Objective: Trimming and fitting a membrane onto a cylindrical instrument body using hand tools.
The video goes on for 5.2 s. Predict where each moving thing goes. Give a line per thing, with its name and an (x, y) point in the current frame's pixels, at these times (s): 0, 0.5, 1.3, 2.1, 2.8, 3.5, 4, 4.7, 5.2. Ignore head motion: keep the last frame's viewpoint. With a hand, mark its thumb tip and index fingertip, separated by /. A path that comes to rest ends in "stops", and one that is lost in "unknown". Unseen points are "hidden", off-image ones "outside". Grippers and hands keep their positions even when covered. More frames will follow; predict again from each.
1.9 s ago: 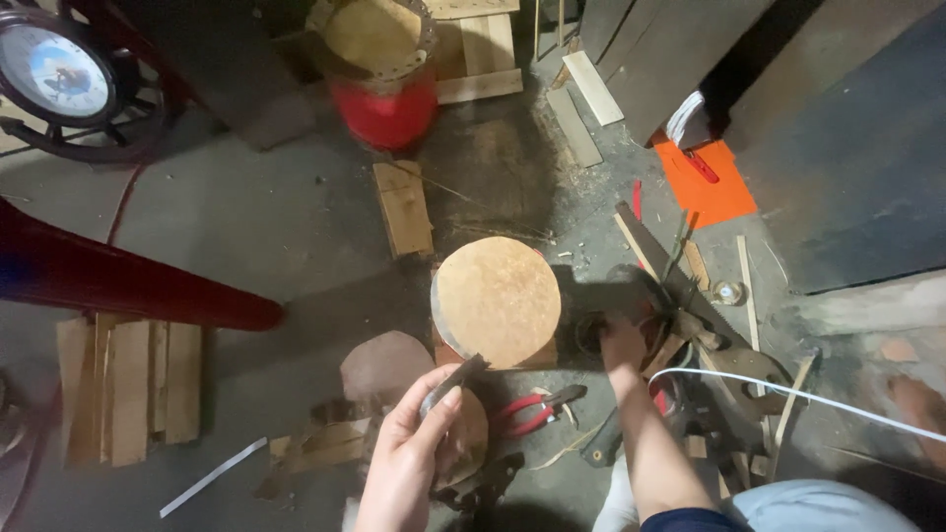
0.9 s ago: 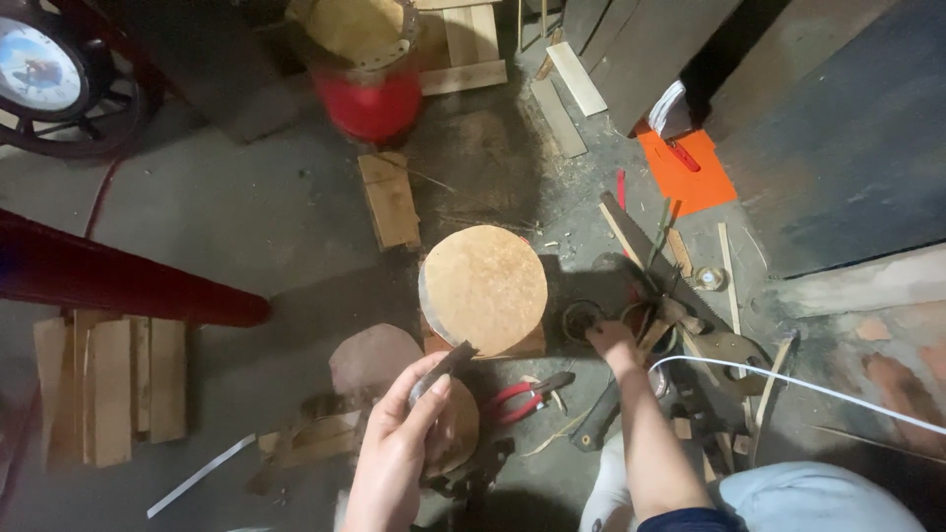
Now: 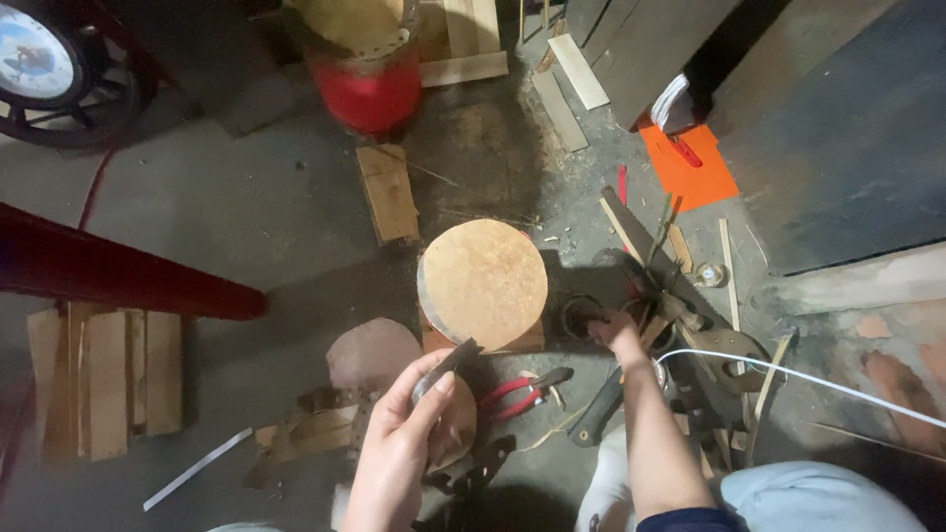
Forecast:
dark perforated leather strip: (446, 369) (444, 369) (429, 359) (482, 378) (496, 376) (495, 382) (499, 381) (494, 377) (491, 353)
left hand: (446, 384)/(461, 355) (443, 383)/(455, 353) (423, 366)/(441, 340) (472, 341)/(494, 358) (494, 350)/(531, 325) (489, 354)/(523, 331) (494, 359)/(518, 333) (492, 358)/(504, 328) (495, 356)/(508, 326)
right hand: (593, 327)/(593, 328) (594, 325)/(593, 316) (604, 259)/(600, 247) (565, 315)/(549, 310) (561, 337)/(543, 312) (555, 340)/(542, 316) (544, 352)/(524, 338) (522, 341)/(507, 324) (521, 339)/(522, 341)

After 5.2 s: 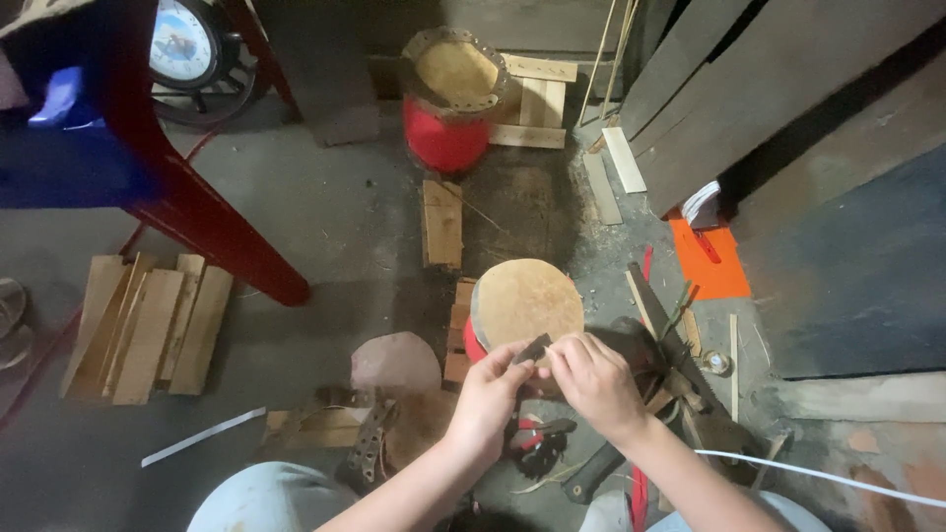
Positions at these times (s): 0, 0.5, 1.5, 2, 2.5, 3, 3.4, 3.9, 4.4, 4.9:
dark perforated leather strip: (525, 364) (517, 362) (509, 378) (513, 368) (514, 368) (515, 370) (516, 370) (520, 373) (511, 365) (496, 344)
left hand: (527, 368)/(541, 345) (514, 354)/(529, 345) (466, 296)/(470, 287) (477, 292)/(481, 276) (482, 293)/(487, 274) (483, 299)/(489, 277) (485, 293)/(489, 274) (500, 316)/(484, 275) (502, 313)/(488, 276) (501, 310)/(481, 271)
right hand: (553, 356)/(556, 357) (541, 357)/(544, 340) (578, 354)/(571, 346) (582, 350)/(574, 340) (581, 349)/(573, 340) (580, 354)/(579, 334) (578, 356)/(580, 326) (582, 353)/(599, 321) (519, 304)/(520, 283) (499, 277)/(495, 271)

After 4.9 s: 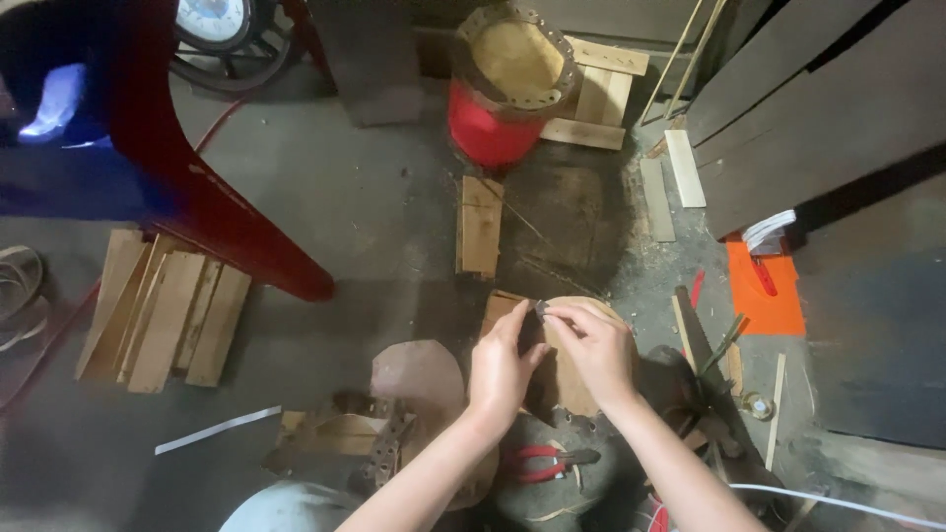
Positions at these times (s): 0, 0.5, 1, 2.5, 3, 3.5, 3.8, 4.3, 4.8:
round tan hide membrane: (569, 359) (569, 359) (569, 359) (581, 361) (582, 361) (587, 364) (606, 367) (625, 379) (619, 414)
dark perforated leather strip: (537, 393) (534, 392) (533, 392) (548, 372) (556, 372) (559, 378) (576, 381) (590, 398) (591, 438)
left hand: (545, 354)/(526, 305) (545, 351)/(531, 312) (543, 342)/(532, 308) (535, 312)/(540, 311) (544, 314)/(551, 314) (554, 317)/(559, 317) (578, 329)/(576, 314) (593, 349)/(589, 327) (578, 384)/(582, 368)
right hand: (548, 319)/(545, 312) (545, 311)/(541, 310) (543, 317)/(542, 314) (567, 318)/(563, 313) (570, 313)/(566, 310) (571, 315)/(568, 313) (588, 313)/(586, 311) (597, 331)/(597, 333) (596, 373)/(595, 366)

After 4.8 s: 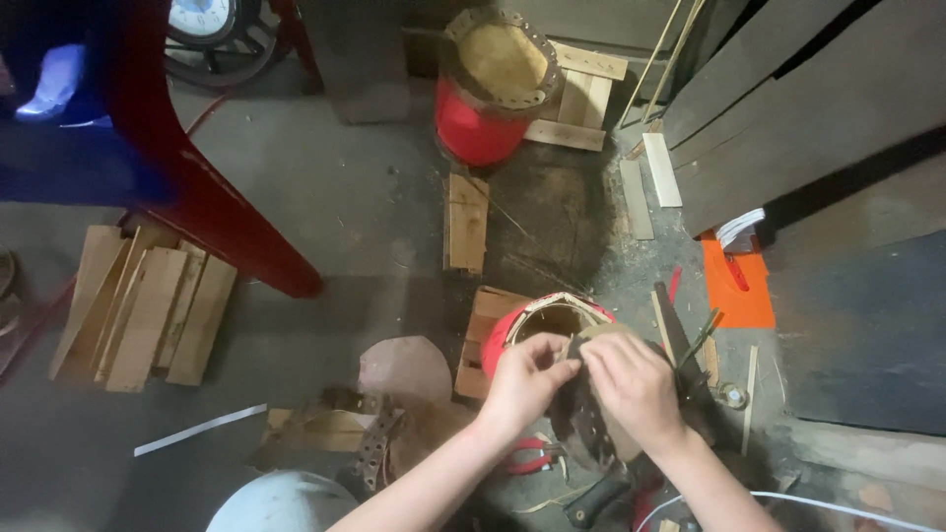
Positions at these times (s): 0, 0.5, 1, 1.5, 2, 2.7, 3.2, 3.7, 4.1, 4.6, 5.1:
round tan hide membrane: (609, 396) (608, 421) (626, 406) (617, 395) (630, 388) (635, 408) (630, 392) (652, 382) (659, 379) (662, 390) (672, 408)
dark perforated leather strip: (584, 418) (586, 446) (630, 433) (624, 420) (638, 423) (632, 436) (632, 427) (631, 422) (653, 427) hidden hidden
left hand: (570, 368)/(574, 352) (566, 387)/(568, 383) (589, 400)/(602, 382) (606, 411)/(612, 383) (611, 412)/(617, 385) (603, 401)/(613, 381) (609, 414)/(613, 385) (622, 436)/(634, 401) (638, 444)/(653, 406) (676, 483)/(687, 469) (684, 494)/(683, 507)
right hand: (588, 356)/(587, 348) (589, 385)/(588, 382) (629, 382)/(622, 373) (629, 380)/(623, 370) (647, 376)/(642, 369) (637, 386)/(634, 379) (639, 390)/(637, 379) (650, 409)/(657, 404) (663, 426)/(669, 413) (679, 473)/(677, 450) (675, 490)/(674, 471)

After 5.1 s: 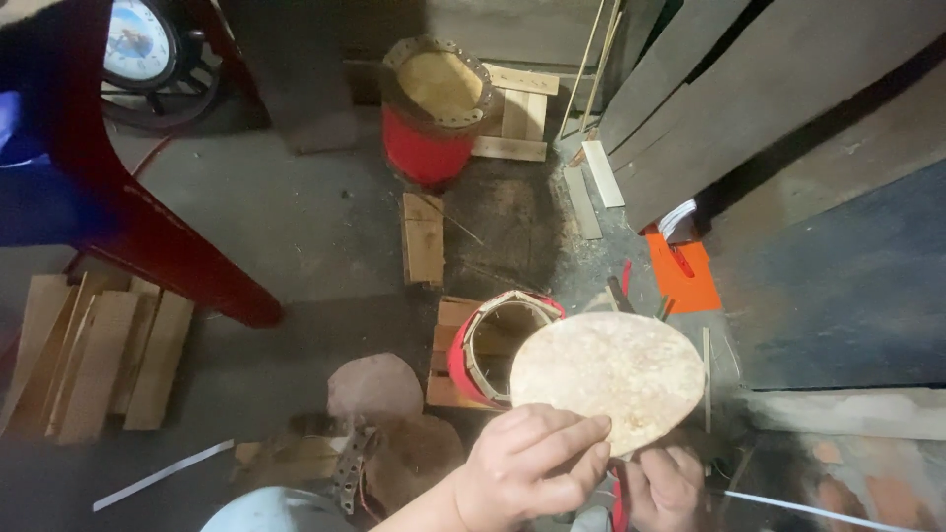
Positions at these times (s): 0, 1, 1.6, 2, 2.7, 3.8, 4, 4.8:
round tan hide membrane: (608, 381) (644, 392) (673, 434) (686, 464) (676, 455) (637, 406) (608, 409) (525, 358)
dark perforated leather strip: hidden (614, 425) (608, 449) hidden hidden (583, 439) (560, 449) (545, 416)
left hand: (604, 446)/(601, 455) (579, 434)/(587, 411) (583, 448)/(590, 435) (590, 466)/(596, 461) (593, 489)/(601, 484) (571, 438)/(581, 416) (557, 420)/(565, 408) (459, 369)/(468, 363)
right hand: (625, 461)/(622, 443) (610, 441)/(632, 402) (598, 468)/(623, 461) (602, 488)/(616, 494) (609, 508)/(636, 519) (599, 437)/(602, 422) (576, 431)/(584, 405) (603, 374)/(595, 355)

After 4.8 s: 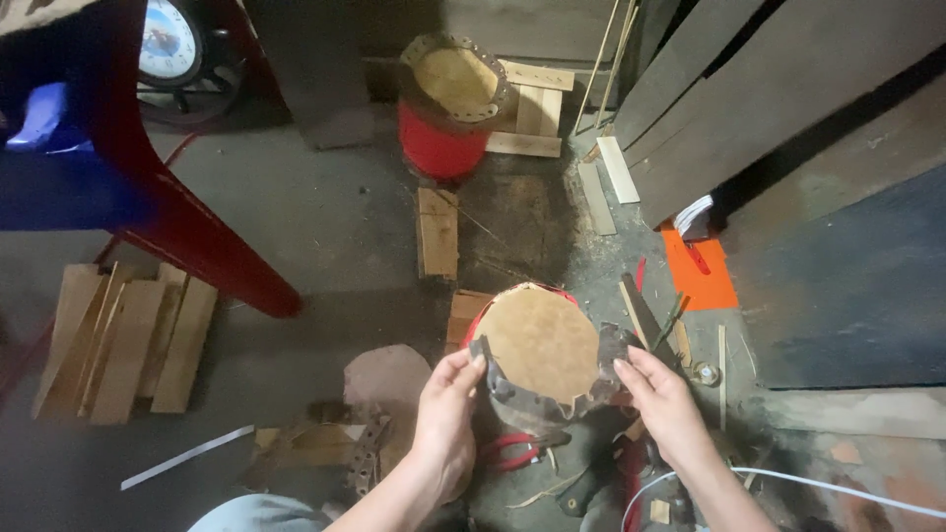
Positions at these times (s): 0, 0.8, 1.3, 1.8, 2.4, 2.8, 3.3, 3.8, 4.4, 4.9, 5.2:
round tan hide membrane: (542, 352) (558, 361) (584, 428) (586, 479) (525, 303) (535, 321) (540, 319) (536, 323) (533, 331) (527, 329) (526, 325)
dark perforated leather strip: (562, 409) (568, 400) (559, 459) (534, 477) (566, 343) (572, 360) (573, 353) (568, 356) (569, 361) (564, 358) (566, 349)
left hand: (477, 361)/(486, 355) (500, 366)/(507, 359) (527, 401)/(537, 392) (530, 453)/(535, 448) (483, 352)/(483, 338) (508, 384)/(506, 370) (510, 364)/(509, 368) (502, 369)/(498, 374) (508, 381)/(501, 376) (506, 381)/(495, 367) (504, 376)/(487, 358)
right hand: (621, 369)/(612, 351) (611, 360)/(619, 329) (555, 393)/(550, 364) (556, 445)/(549, 429) (596, 356)/(572, 340) (579, 343)/(574, 319) (574, 331)/(577, 316) (558, 336)/(596, 316) (564, 347)/(588, 319) (562, 348)/(585, 316) (576, 334)/(591, 309)

